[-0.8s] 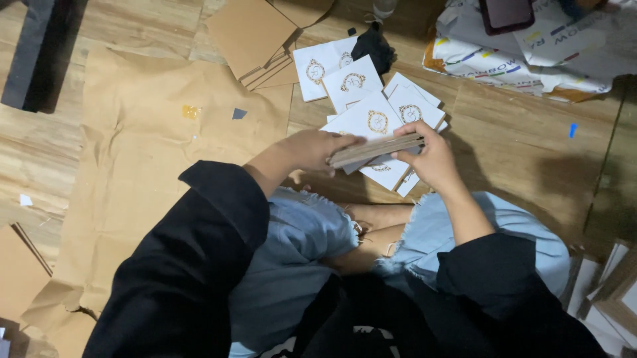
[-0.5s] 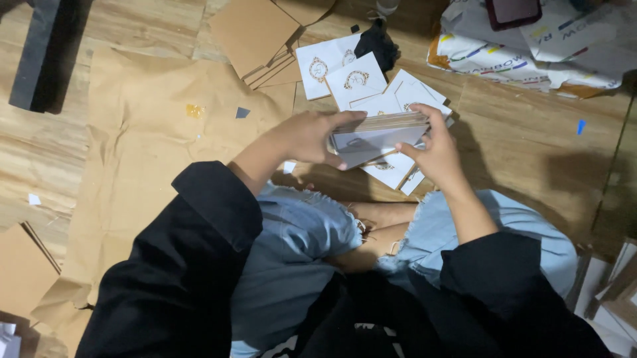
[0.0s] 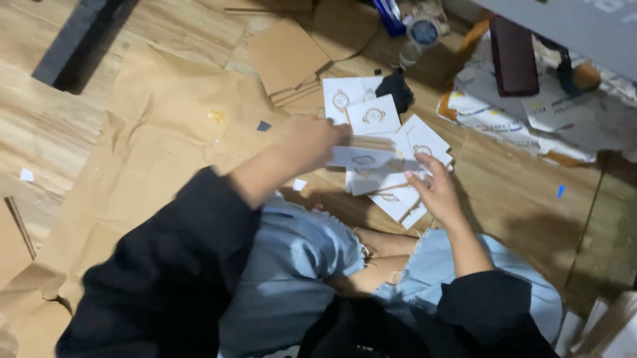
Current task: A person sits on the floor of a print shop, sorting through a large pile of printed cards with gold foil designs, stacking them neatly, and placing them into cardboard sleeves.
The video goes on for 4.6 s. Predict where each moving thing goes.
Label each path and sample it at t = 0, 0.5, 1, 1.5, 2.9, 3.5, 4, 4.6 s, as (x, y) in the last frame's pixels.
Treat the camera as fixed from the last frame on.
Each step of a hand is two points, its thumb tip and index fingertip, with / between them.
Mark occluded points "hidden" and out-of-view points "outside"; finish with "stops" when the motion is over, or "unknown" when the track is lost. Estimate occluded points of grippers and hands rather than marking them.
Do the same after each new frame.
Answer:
stack of printed cards: (360, 152) (270, 164) (269, 177) (273, 175) (266, 173) stops
white card with gold foil emblems: (384, 173) (363, 160) (253, 157) hidden hidden hidden hidden hidden
white card with gold foil emblems: hidden hidden (362, 162) (367, 169) (244, 158) stops
white card with gold foil emblems: hidden hidden (397, 155) (397, 155) (397, 155) (406, 170) (382, 164) (385, 171)
left hand: (327, 153)/(333, 139) (255, 172)/(257, 153) (261, 194)/(270, 147) (264, 190)/(260, 170) (266, 186)/(265, 163) (264, 188)/(263, 165) (264, 189)/(261, 167) (264, 184)/(262, 163)
right hand: (406, 174)/(416, 157) (395, 167)/(414, 149) (299, 176)/(282, 159) (360, 166)/(362, 150) (323, 129)/(331, 114) (425, 145)/(450, 148) (394, 159)/(422, 162) (377, 170)/(390, 145)

